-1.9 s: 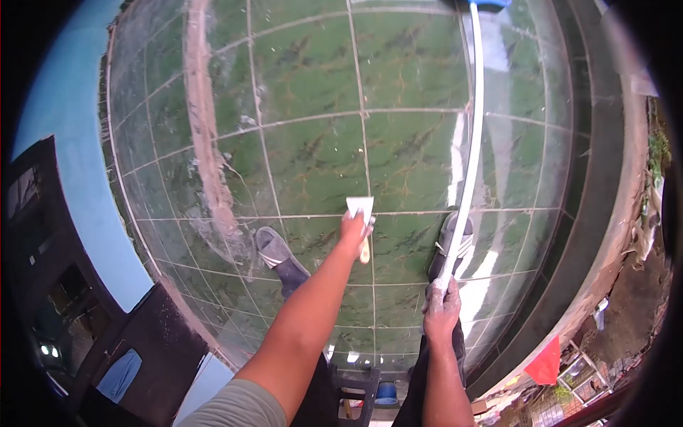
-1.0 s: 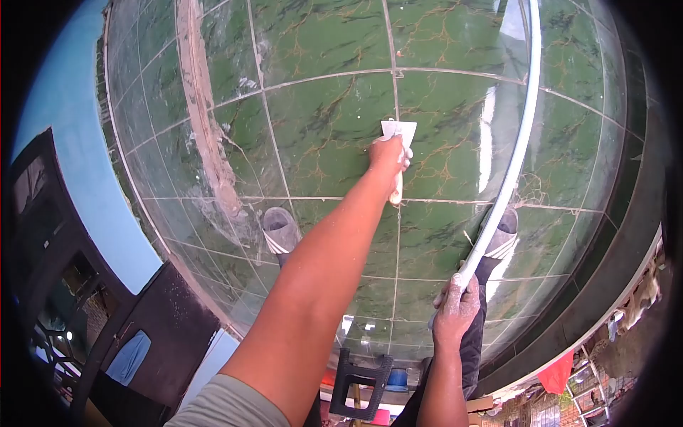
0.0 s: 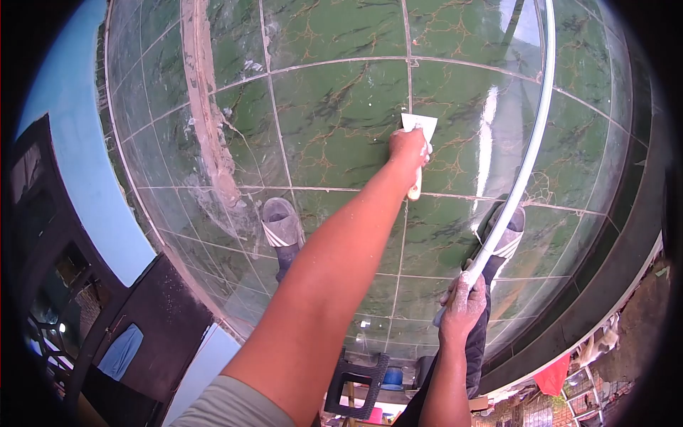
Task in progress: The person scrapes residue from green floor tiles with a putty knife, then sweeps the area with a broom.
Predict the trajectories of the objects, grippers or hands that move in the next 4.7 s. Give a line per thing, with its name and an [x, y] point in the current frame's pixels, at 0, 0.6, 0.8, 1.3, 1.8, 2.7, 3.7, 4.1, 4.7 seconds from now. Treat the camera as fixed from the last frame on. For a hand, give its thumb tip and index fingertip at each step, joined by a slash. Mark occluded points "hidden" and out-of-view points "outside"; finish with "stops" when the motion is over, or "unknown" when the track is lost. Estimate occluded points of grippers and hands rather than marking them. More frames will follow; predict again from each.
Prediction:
putty knife with wooden handle: [417, 149] [406, 169] [385, 174] [379, 138] [377, 150] [419, 198] [404, 123] [433, 64] [424, 22]
blue broom with white handle: [540, 128] [542, 118] [541, 119] [541, 114] [542, 107] [565, 96] [575, 66] [577, 59] [578, 53]
left hand: [421, 128]/[426, 136] [408, 149]/[415, 157] [387, 156]/[390, 162] [379, 121]/[385, 128] [381, 125]/[387, 134] [424, 173]/[426, 181] [405, 104]/[409, 112] [435, 44]/[440, 53] [423, 5]/[432, 12]
right hand: [464, 276]/[466, 263] [462, 277]/[465, 265] [463, 275]/[465, 263] [461, 275]/[463, 263] [458, 274]/[460, 262] [495, 266]/[493, 257] [514, 254]/[513, 252] [521, 251]/[520, 240] [535, 243]/[532, 245]

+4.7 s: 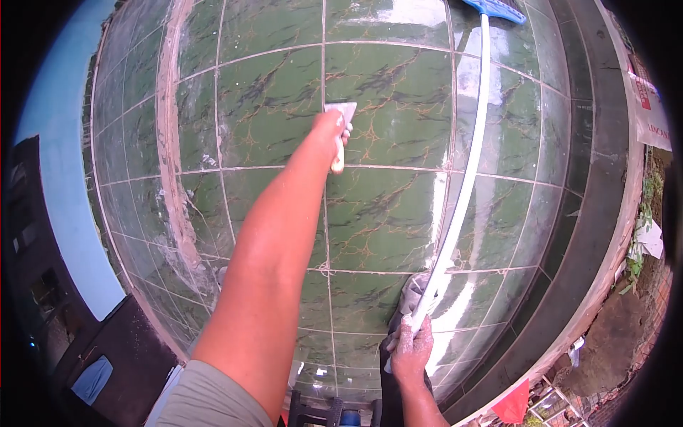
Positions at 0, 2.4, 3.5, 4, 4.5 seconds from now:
putty knife with wooden handle: [339, 131] [147, 380] hidden hidden hidden
blue broom with white handle: [476, 147] [181, 309] hidden hidden hidden
left hand: [340, 115]/[347, 120] [146, 377]/[150, 374] unknown
right hand: [406, 319]/[406, 320] outside unknown

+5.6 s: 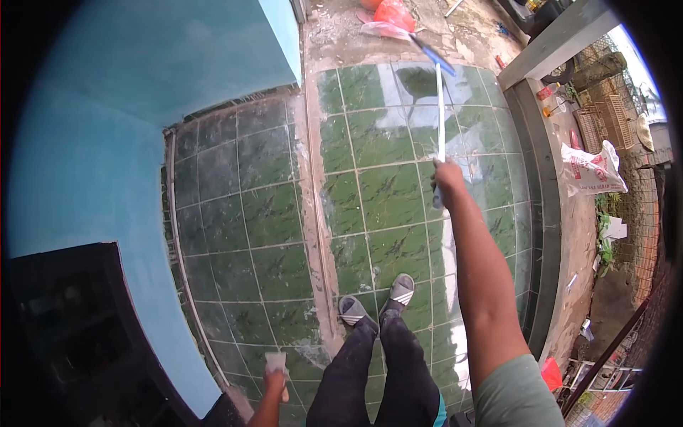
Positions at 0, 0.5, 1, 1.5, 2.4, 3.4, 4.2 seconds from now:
putty knife with wooden handle: [277, 371] [375, 289] [387, 262] [390, 263] [395, 261] [377, 255] [375, 251]
blue broom with white handle: [441, 123] [438, 180] [448, 193] [439, 210] [436, 206] [428, 213] [421, 213]
left hand: [278, 369]/[272, 364] [375, 282]/[377, 283] [386, 253]/[390, 256] [389, 252]/[395, 256] [391, 249]/[397, 253] [374, 243]/[379, 247] [372, 242]/[378, 248]
right hand: [434, 162]/[433, 163] [431, 236]/[434, 228] [456, 223]/[454, 216] [444, 242]/[450, 229] [441, 244]/[447, 229] [430, 250]/[437, 234] [424, 249]/[431, 234]

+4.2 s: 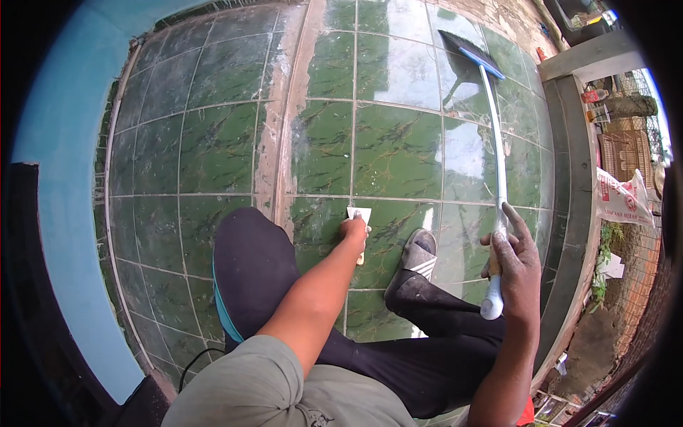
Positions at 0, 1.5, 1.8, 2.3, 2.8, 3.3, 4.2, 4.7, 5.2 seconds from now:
putty knife with wooden handle: [360, 230] [362, 224] [363, 218] [364, 210] [380, 194] [373, 183] [348, 181] [350, 176] [354, 182]
left hand: [359, 214]/[365, 225] [362, 208]/[368, 217] [364, 201]/[369, 211] [366, 196]/[370, 204] [378, 180]/[385, 187] [367, 175]/[372, 178] [349, 172]/[353, 176] [352, 163]/[356, 168] [355, 170]/[360, 176]
right hand: [498, 235]/[505, 208] [491, 242]/[500, 213] [492, 245]/[501, 213] [488, 250]/[499, 218] [492, 260]/[504, 226] [490, 262]/[502, 229] [482, 257]/[490, 224] stops

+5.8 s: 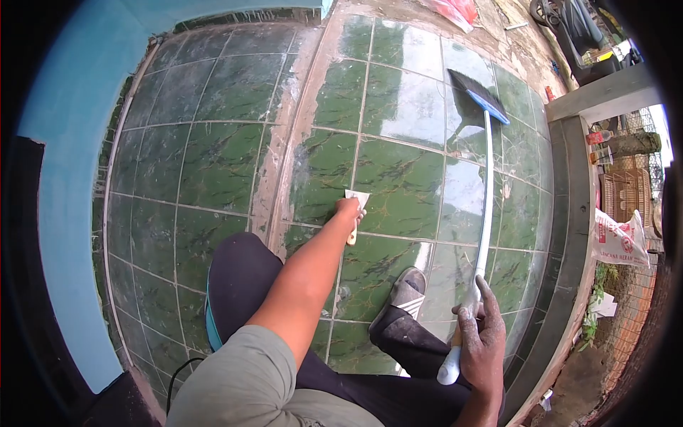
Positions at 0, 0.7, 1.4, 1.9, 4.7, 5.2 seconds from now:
putty knife with wooden handle: [354, 212] [369, 206] [350, 231] [342, 187] hidden [208, 190]
blue broom with white handle: [488, 209] [488, 216] [492, 191] [491, 146] hidden [392, 16]
left hand: [356, 200]/[361, 206] [369, 194]/[374, 198] [353, 220]/[353, 228] [344, 177]/[347, 185] unknown
right hand: [467, 313]/[479, 280] [461, 326]/[479, 295] [452, 298]/[471, 262] [464, 243]/[488, 219] unknown

